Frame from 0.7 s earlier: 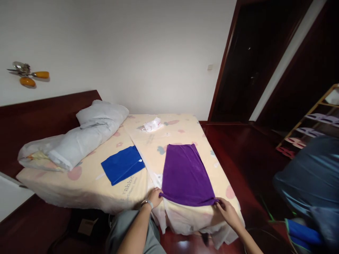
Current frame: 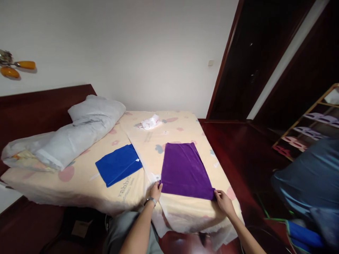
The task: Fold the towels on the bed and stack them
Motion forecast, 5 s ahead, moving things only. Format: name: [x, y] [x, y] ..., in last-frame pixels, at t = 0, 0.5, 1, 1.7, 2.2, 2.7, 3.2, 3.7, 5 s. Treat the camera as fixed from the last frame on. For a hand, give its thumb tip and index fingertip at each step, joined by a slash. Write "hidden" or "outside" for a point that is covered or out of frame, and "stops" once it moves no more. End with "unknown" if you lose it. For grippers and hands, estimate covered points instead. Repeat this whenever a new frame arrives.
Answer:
purple towel: [185, 171] [184, 172] [185, 177] [185, 175] [185, 171] [184, 172] [185, 174] [186, 180] [183, 171]
left hand: [161, 184]/[161, 186] [164, 187]/[161, 190] [161, 193]/[158, 191] [162, 195]/[163, 194] [165, 184]/[163, 179] [163, 184]/[160, 184] unknown
right hand: [216, 191]/[215, 193] [212, 190]/[213, 196] [216, 198]/[218, 198] [216, 198]/[215, 195] [211, 187]/[212, 186] [212, 189]/[212, 189] [213, 189]/[215, 196] [218, 209]/[215, 198] [208, 181]/[210, 186]

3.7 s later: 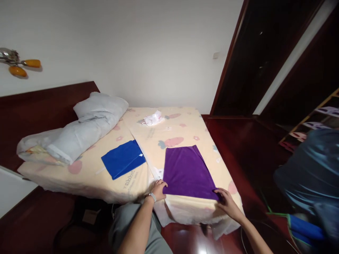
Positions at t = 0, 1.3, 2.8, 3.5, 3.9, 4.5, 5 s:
purple towel: [188, 174] [185, 165] [187, 176] [186, 173] [188, 178] [186, 172] [187, 172]
left hand: [166, 194]/[168, 187] [166, 172]/[166, 174] [163, 184]/[164, 181] [162, 181]/[160, 180] [161, 189]/[165, 187] [163, 180]/[162, 183] [165, 177]/[164, 180]
right hand: [219, 201]/[215, 191] [209, 175]/[211, 180] [203, 155]/[205, 153] [215, 186]/[215, 186] [218, 196]/[216, 195] [212, 182]/[211, 184] [214, 182]/[213, 184]

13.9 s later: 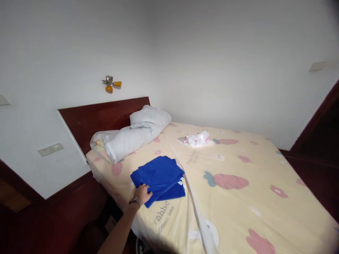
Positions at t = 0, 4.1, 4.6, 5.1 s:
blue towel: [157, 178] hidden outside [263, 212]

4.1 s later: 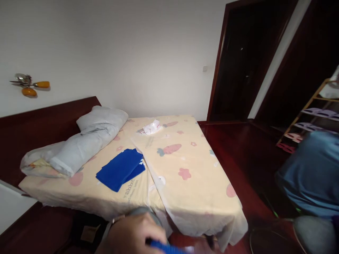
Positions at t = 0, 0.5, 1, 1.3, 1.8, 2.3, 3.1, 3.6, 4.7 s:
blue towel: [167, 248] [190, 111] [182, 158] [184, 165] [183, 171] [183, 168] [183, 171] [183, 171] [182, 167]
left hand: outside [165, 78]/[165, 81] [172, 178]/[176, 178] [171, 188]/[174, 190] [168, 203]/[171, 201] [167, 190]/[167, 192] [165, 193]/[166, 191] [165, 200]/[168, 194] [167, 186]/[166, 190]

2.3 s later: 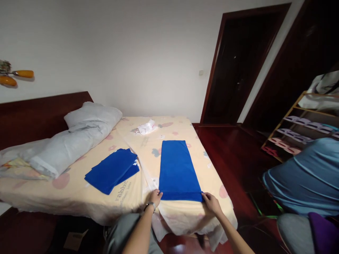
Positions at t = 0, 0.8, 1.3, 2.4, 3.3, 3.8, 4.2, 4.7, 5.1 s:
left hand: [161, 193]/[161, 195] [159, 195]/[160, 194] [159, 203]/[163, 197] [161, 188]/[161, 192] [162, 191]/[160, 197] [159, 198]/[159, 194] [161, 208]/[167, 199] [161, 190]/[157, 186] [161, 188]/[160, 191]
right hand: [202, 192]/[201, 197] [202, 195]/[202, 195] [203, 206]/[198, 196] [202, 188]/[204, 196] [200, 192]/[203, 200] [204, 198]/[206, 195] [204, 210]/[199, 199] [200, 189]/[200, 192] [199, 189]/[201, 192]

